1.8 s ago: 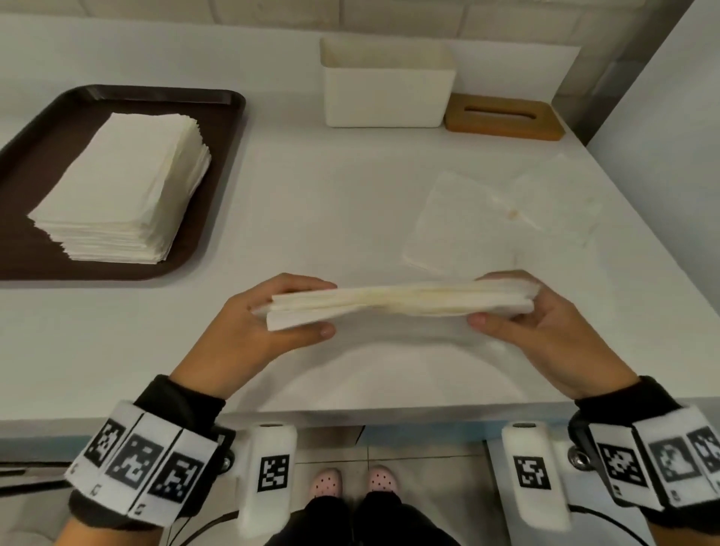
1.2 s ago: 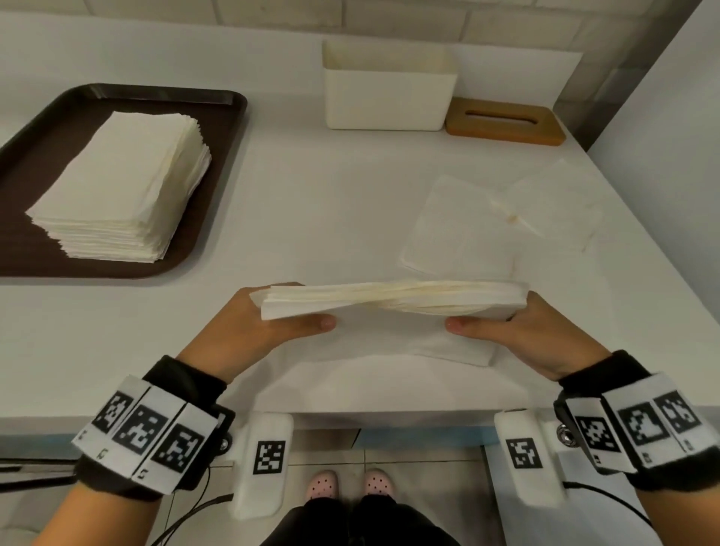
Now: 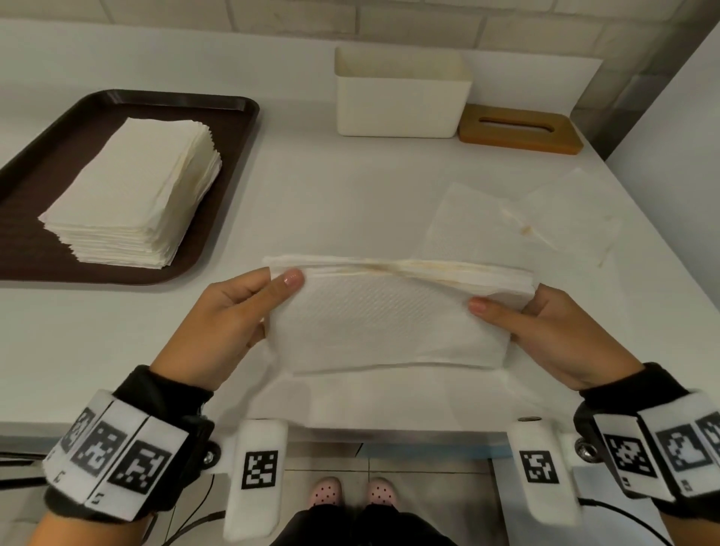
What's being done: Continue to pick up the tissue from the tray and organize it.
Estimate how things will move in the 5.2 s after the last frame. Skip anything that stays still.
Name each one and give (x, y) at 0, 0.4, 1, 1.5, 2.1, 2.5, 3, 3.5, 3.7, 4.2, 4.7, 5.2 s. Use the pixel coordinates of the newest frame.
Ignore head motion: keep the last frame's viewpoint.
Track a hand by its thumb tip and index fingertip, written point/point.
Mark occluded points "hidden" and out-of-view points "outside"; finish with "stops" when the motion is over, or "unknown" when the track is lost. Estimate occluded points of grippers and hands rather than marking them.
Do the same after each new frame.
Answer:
stack of white tissues: (394, 315) (394, 354) (470, 194) (464, 219) (427, 186) (374, 247) (387, 322) (379, 321) (375, 329) (374, 334) (385, 278) (390, 162)
left hand: (305, 285)/(314, 295) (322, 316)/(319, 308) (465, 179)/(460, 168) (450, 196)/(438, 175) (421, 164)/(403, 107) (346, 229)/(339, 216) (339, 333)/(338, 293) (318, 335)/(325, 292) (317, 344)/(325, 306) (315, 348)/(319, 321) (318, 334)/(329, 283) (379, 134)/(373, 108)
right hand: (489, 315)/(458, 287) (458, 332)/(455, 309) (517, 120)/(516, 61) (445, 238)/(459, 213) (431, 205)/(432, 174) (418, 260)/(413, 238) (445, 334)/(439, 294) (443, 336)/(437, 297) (435, 345)/(423, 301) (435, 344)/(428, 301) (469, 277)/(450, 249) (455, 249)/(447, 216)

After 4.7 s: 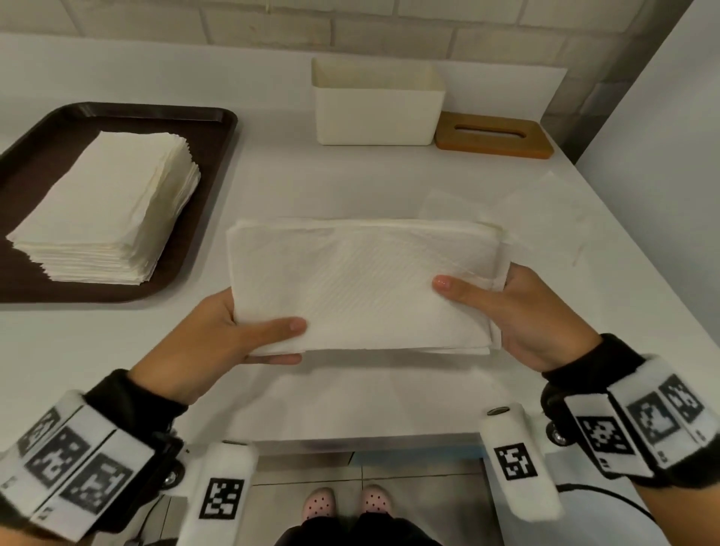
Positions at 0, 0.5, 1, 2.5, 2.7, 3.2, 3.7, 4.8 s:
stack of white tissues: (367, 286) (367, 172) (443, 190) (413, 156) (407, 150) (435, 144) (410, 187) (407, 142)
left hand: (301, 345)/(312, 293) (356, 145)/(349, 120) (444, 180)/(415, 145) (386, 122)/(373, 94) (414, 120)/(398, 97) (393, 204)/(381, 154) (391, 214)/(371, 173) (392, 164)/(363, 125)
right hand: (448, 282)/(429, 255) (434, 255)/(426, 223) (417, 242)/(431, 213) (479, 228)/(464, 191) (449, 228)/(463, 175) (420, 174)/(429, 157) (406, 193)/(413, 170) (400, 139)/(410, 115)

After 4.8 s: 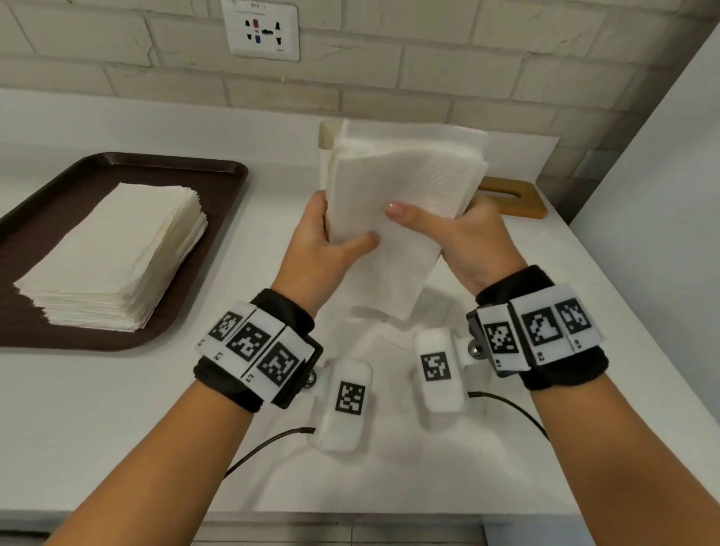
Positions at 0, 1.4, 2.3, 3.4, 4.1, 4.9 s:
stack of white tissues: (396, 214) (380, 252) (376, 244) (405, 228) (388, 384) (361, 394)
left hand: (381, 234)/(356, 196) (365, 254)/(361, 230) (366, 257)/(356, 225) (363, 228)/(374, 206) (299, 347)/(310, 331) (298, 423)/(293, 359)
right hand: (388, 213)/(399, 190) (390, 196)/(392, 160) (374, 201)/(381, 185) (392, 192)/(405, 136) (456, 386)/(462, 372) (415, 428)/(423, 372)

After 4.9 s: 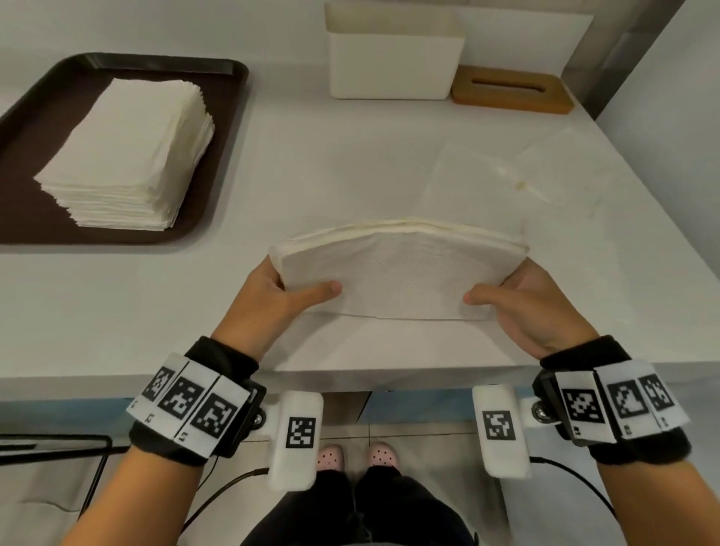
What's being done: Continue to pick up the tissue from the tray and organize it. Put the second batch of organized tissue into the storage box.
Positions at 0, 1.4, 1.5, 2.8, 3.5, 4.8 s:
stack of white tissues: (399, 270) (389, 294) (391, 292) (390, 224) outside (410, 37)
left hand: (346, 289)/(329, 243) (333, 310)/(336, 269) (337, 312)/(342, 271) (338, 233)/(330, 214) outside (363, 1)/outside
right hand: (450, 300)/(457, 250) (438, 307)/(436, 276) (442, 299)/(441, 269) (458, 207)/(453, 194) outside (456, 4)/outside

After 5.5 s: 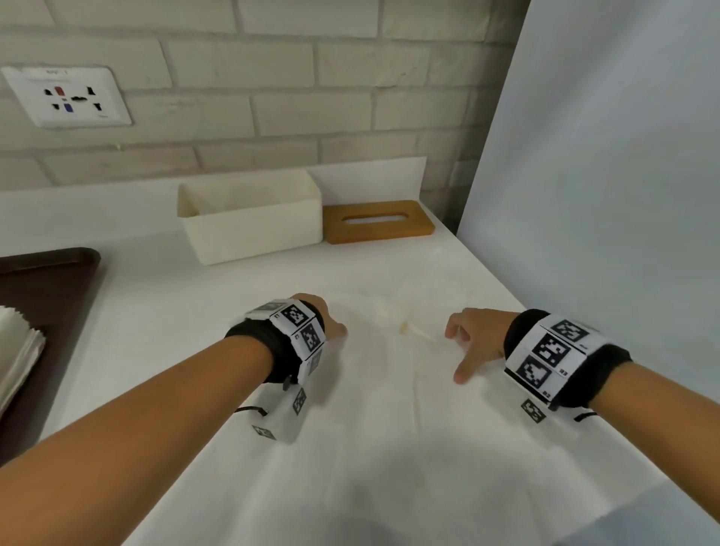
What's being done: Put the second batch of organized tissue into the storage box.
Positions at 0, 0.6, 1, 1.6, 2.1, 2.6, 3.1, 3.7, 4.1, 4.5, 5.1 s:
thin bunch of white tissues: (358, 332) (343, 329) (317, 302) (325, 325) (260, 308) (284, 314) (364, 325) (264, 318) (248, 346) (266, 323) (301, 310)
folded white tissue: (450, 400) (469, 442) (429, 351) hidden hidden hidden hidden hidden hidden hidden hidden
folded white tissue: hidden (380, 489) (380, 489) (380, 489) (387, 428) (363, 361) hidden hidden hidden hidden hidden
folded white tissue: hidden hidden hidden hidden hidden outside outside outside (361, 524) hidden (383, 286)
left hand: (348, 326)/(315, 325) (343, 330)/(333, 326) (310, 273)/(323, 277) (311, 274)/(320, 285) (252, 271)/(257, 269) (288, 275)/(300, 275) (365, 247)/(382, 257) (253, 284)/(254, 272) (229, 302)/(238, 293) (263, 280)/(278, 281) (349, 240)/(351, 248)
right hand: (451, 380)/(446, 338) (454, 385)/(469, 357) (439, 296)/(421, 273) (348, 267)/(358, 260) (396, 388)/(436, 339) (383, 304)/(369, 265) (363, 274)/(388, 231) (401, 388)/(439, 331) (399, 390)/(425, 368) (366, 285)/(357, 260) (350, 246)/(347, 238)

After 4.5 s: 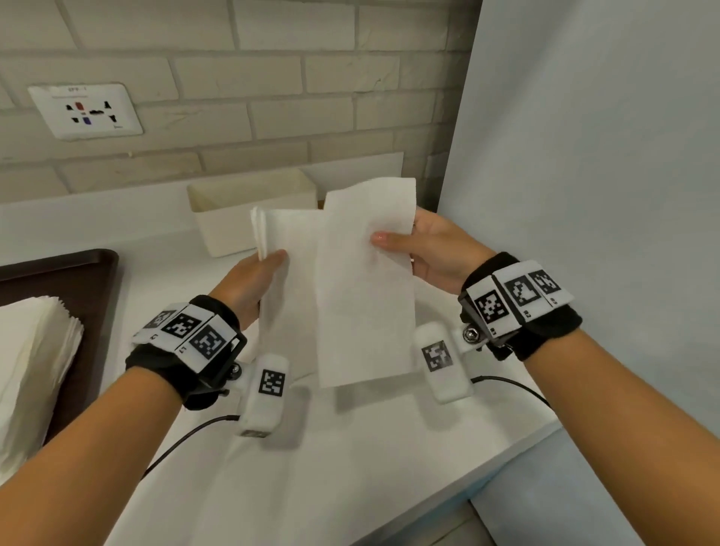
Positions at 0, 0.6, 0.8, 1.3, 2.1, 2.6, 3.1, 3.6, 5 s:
thin bunch of white tissues: (288, 287) (319, 272) (325, 271) (302, 267) (352, 253) (314, 256) (309, 251) (279, 269) (274, 292)
folded white tissue: (366, 284) (396, 215) (398, 218) (383, 242) hidden hidden hidden hidden hidden
folded white tissue: hidden hidden hidden hidden (416, 256) (421, 249) (405, 188) (327, 252) hidden
left hand: (286, 249)/(294, 253) (353, 212)/(353, 221) (347, 200)/(339, 216) (307, 214)/(323, 222) (341, 222)/(336, 223) (306, 229)/(307, 231) (295, 216)/(306, 222) (287, 215)/(304, 216) (214, 301)/(218, 296)
right hand: (374, 240)/(365, 221) (353, 219)/(348, 215) (342, 231)/(349, 234) (331, 238)/(320, 246) (408, 241)/(415, 238) (445, 246)/(462, 239) (405, 168)/(404, 163) (309, 202)/(298, 174) (323, 263)/(310, 248)

